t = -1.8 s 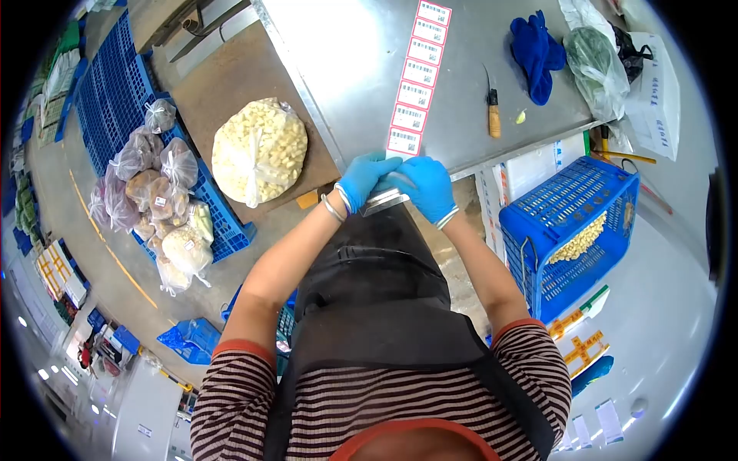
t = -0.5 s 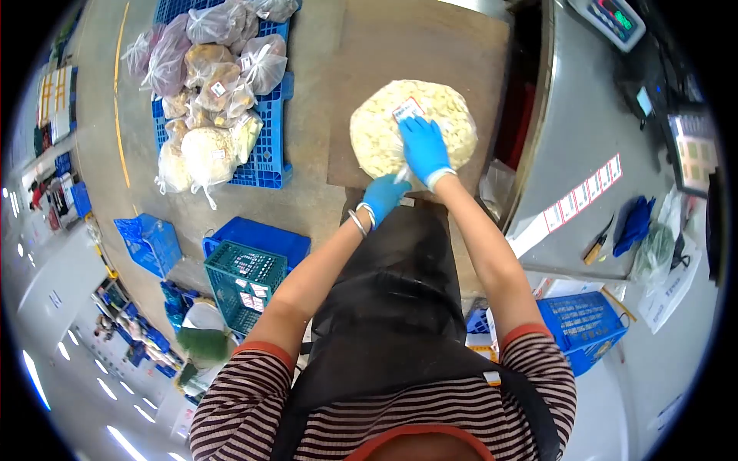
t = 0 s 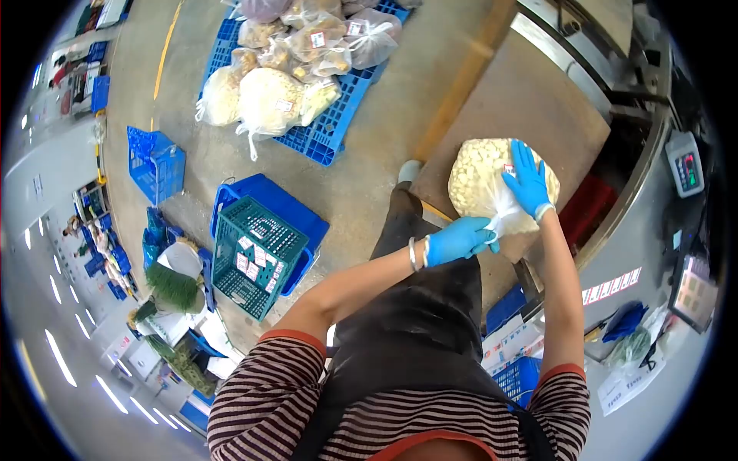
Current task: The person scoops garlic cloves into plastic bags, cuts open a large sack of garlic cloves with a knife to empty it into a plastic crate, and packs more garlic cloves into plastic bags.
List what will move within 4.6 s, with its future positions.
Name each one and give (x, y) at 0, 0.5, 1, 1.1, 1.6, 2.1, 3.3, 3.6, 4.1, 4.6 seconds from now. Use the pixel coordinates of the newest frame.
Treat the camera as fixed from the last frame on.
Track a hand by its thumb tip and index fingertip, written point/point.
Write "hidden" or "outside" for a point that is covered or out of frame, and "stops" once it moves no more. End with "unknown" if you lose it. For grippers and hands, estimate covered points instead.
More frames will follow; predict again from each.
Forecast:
large tied bag of garlic cloves: (499, 186) (300, 114) (251, 59) (251, 59) (251, 59) (251, 59) hidden hidden hidden hidden
smaller clear plastic bag for garlic: hidden hidden hidden hidden hidden (525, 286) (541, 407) (589, 381) (569, 438) (572, 410)
red-bordered sticker label: (509, 171) (307, 116) hidden hidden hidden hidden hidden hidden hidden hidden
left hand: (490, 230)/(492, 239) (264, 125)/(274, 115) (362, 73)/(373, 70) (449, 133)/(458, 138) (542, 355)/(546, 356) (542, 338)/(547, 344) (554, 386)/(554, 382) (584, 383)/(584, 380) (567, 435)/(567, 437) (575, 416)/(585, 415)
right hand: (501, 174)/(515, 143) (469, 240)/(485, 219) (447, 289)/(461, 270) (461, 301)/(472, 283) (524, 320)/(521, 311) (520, 302)/(511, 300) (532, 425)/(532, 424) (548, 440)/(557, 433) (554, 441)/(562, 441) (522, 390)/(519, 391)

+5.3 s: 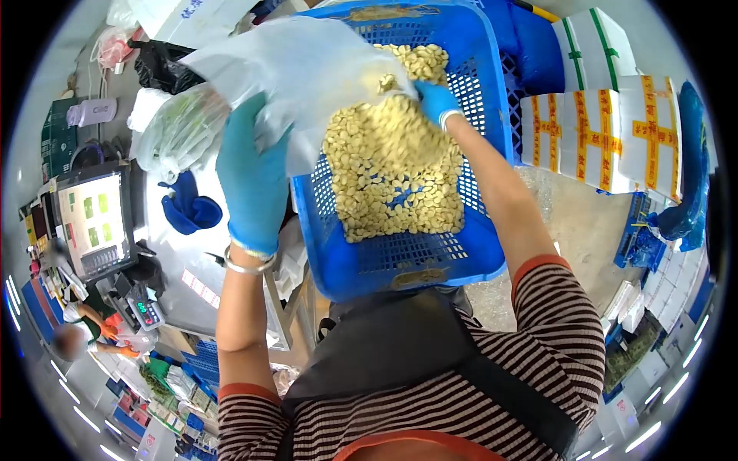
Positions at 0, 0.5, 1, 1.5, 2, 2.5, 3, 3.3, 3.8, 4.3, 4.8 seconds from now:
smaller clear plastic bag for garlic: (302, 75) (430, 77) (373, 112) (359, 113) (373, 119) (371, 111) (372, 110) (368, 108) (370, 112) stops
small steel bowl: (398, 106) (379, 152) (395, 181) (390, 109) (404, 203) (389, 147) (366, 137) (354, 134) stops
left hand: (289, 128)/(267, 97) (358, 105)/(356, 89) (363, 141)/(355, 125) (336, 116)/(341, 123) (332, 134)/(339, 132) (339, 143)/(340, 137) (365, 127)/(344, 122) stops
right hand: (422, 97)/(414, 85) (395, 145)/(383, 137) (406, 174)/(403, 172) (424, 122)/(406, 91) (422, 206)/(417, 202) (409, 138)/(402, 133) (382, 126)/(372, 121) (380, 119)/(376, 115) (383, 123)/(381, 120) (383, 120)/(376, 114) (385, 130)/(381, 122)

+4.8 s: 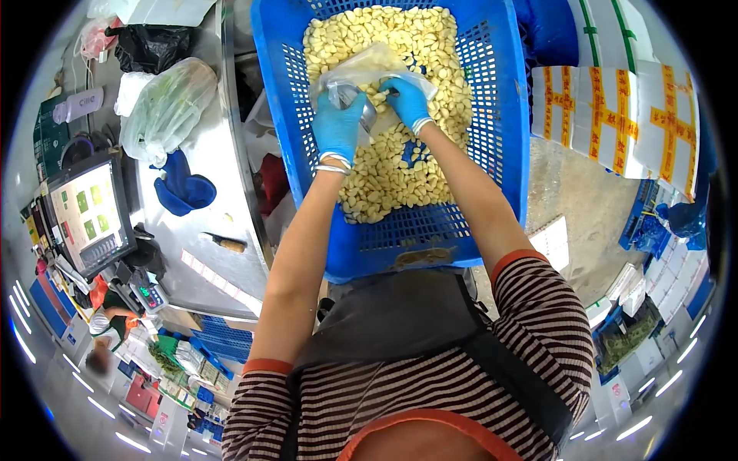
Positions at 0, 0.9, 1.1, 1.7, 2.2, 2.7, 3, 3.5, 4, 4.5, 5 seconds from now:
smaller clear plastic bag for garlic: (371, 78) (372, 80) (374, 80) (379, 82) (374, 77) (369, 89) (364, 83) (369, 84) (381, 104) (345, 287) (252, 420)
small steel bowl: (352, 106) (350, 108) (351, 109) (348, 116) (348, 112) (350, 112) (353, 109) (363, 92) (418, 158) stops
left hand: (364, 95)/(339, 92) (359, 99)/(344, 94) (362, 99)/(344, 95) (361, 101)/(348, 96) (359, 98)/(349, 94) (355, 102)/(344, 95) (354, 95)/(346, 92) (323, 104)/(329, 99) (331, 116)/(335, 114) (298, 259)/(299, 244) (258, 408)/(257, 402)
right hand: (387, 96)/(382, 88) (382, 91)/(376, 83) (384, 102)/(375, 89) (383, 110)/(377, 106) (386, 105)/(389, 95) outside (355, 132)/(367, 95) (397, 96)/(381, 70) (429, 107)/(455, 75) (500, 180)/(459, 226) (227, 405)/(239, 401)

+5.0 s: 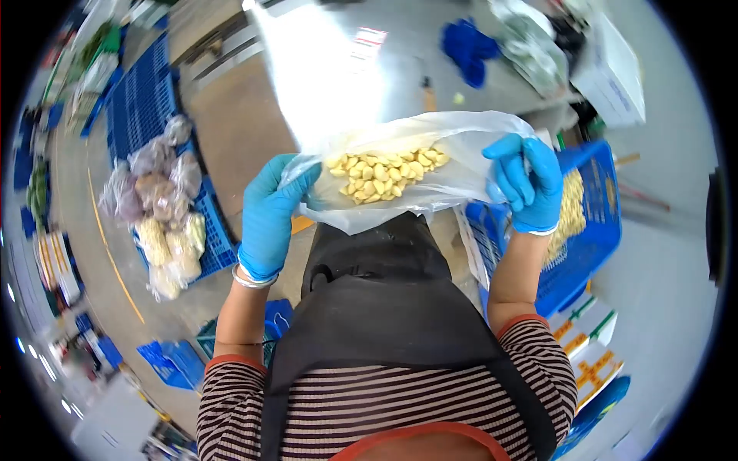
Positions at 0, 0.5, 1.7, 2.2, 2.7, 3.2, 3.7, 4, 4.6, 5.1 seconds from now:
smaller clear plastic bag for garlic: (398, 169) (187, 141) (402, 62) (399, 78) (396, 79) (396, 79) (391, 92) (359, 86) (219, 158) (247, 155)
left hand: (312, 172)/(316, 166) (203, 135)/(210, 134) (404, 87)/(407, 86) (415, 88)/(413, 85) (392, 81)/(394, 69) (351, 80)/(315, 68) (351, 115)/(354, 117) (296, 117)/(305, 108) (173, 175)/(182, 169) (208, 179)/(207, 180)
right hand: (529, 138)/(487, 150) (301, 48)/(284, 64) (441, 43)/(425, 49) (444, 60)/(430, 63) (449, 57)/(457, 43) (571, 99)/(573, 94) (466, 69)/(466, 57) (406, 38)/(393, 45) (215, 122)/(216, 128) (242, 134)/(252, 123)

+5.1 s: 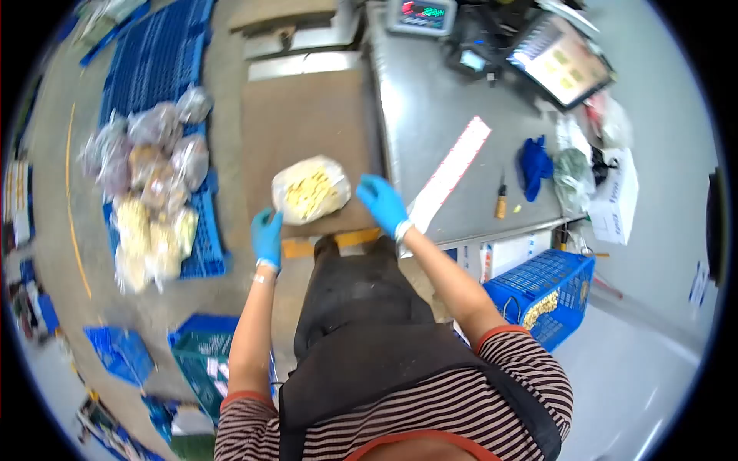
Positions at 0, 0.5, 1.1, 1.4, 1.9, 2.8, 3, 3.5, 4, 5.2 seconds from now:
left hand: (279, 214)/(271, 211) (291, 212)/(282, 208) (285, 199)/(293, 193) (300, 204)/(298, 186) (316, 213)/(311, 215) (309, 177)/(307, 158) (312, 181)/(312, 169) (318, 198)/(309, 203) (359, 206)/(355, 195) (430, 216)/(425, 213)
right hand: (361, 192)/(366, 179) (439, 261)/(438, 250) (320, 194)/(313, 185) (310, 193)/(299, 186) (324, 161)/(325, 160) (316, 175)/(310, 175) (313, 173)/(311, 172) (324, 164)/(322, 164) (402, 211)/(409, 193) (465, 197)/(462, 198)

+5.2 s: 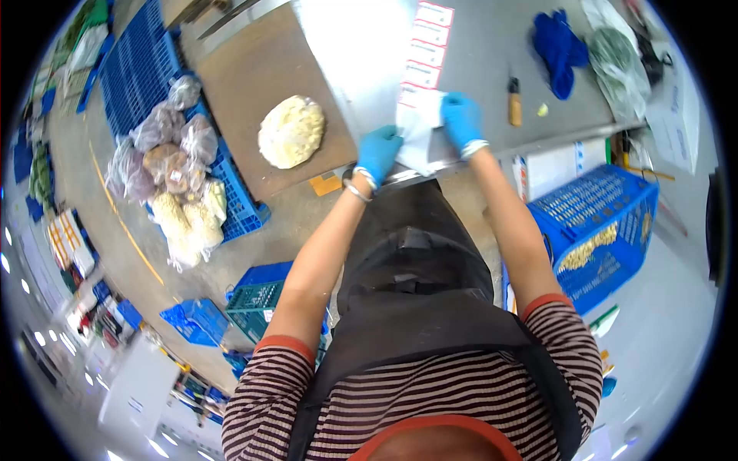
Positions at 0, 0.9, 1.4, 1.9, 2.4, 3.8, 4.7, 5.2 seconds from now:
smaller clear plastic bag for garlic: (291, 131) (260, 142) (220, 168) (147, 217) (191, 235) hidden hidden hidden
small steel bowl: hidden hidden hidden hidden (580, 304) (554, 161) (540, 145) (540, 145)
curved knife with wooden handle: (514, 96) (514, 96) (514, 96) (514, 96) (514, 96) (470, 129) (548, 365) (553, 365)
blue plastic crate of garlic cloves: (588, 236) (588, 236) (588, 236) (588, 236) (588, 236) (588, 236) (588, 238) (581, 206)
strip of red-bordered labels: (422, 81) (398, 71) stops
red-bordered sticker label: (430, 107) (261, 130) (243, 146) hidden hidden hidden hidden hidden
left hand: (402, 139)/(399, 134) (287, 157)/(288, 158) (243, 175)/(250, 174) (146, 220)/(151, 221) (290, 164)/(301, 159) (480, 159)/(485, 150) (552, 361)/(559, 354) (594, 311)/(605, 298)
right hand: (449, 103)/(448, 105) (259, 135)/(251, 123) (245, 133)/(235, 106) (251, 201)/(250, 172) (450, 252)/(453, 233) (547, 164)/(533, 162) (546, 374)/(548, 366) (554, 369)/(555, 363)

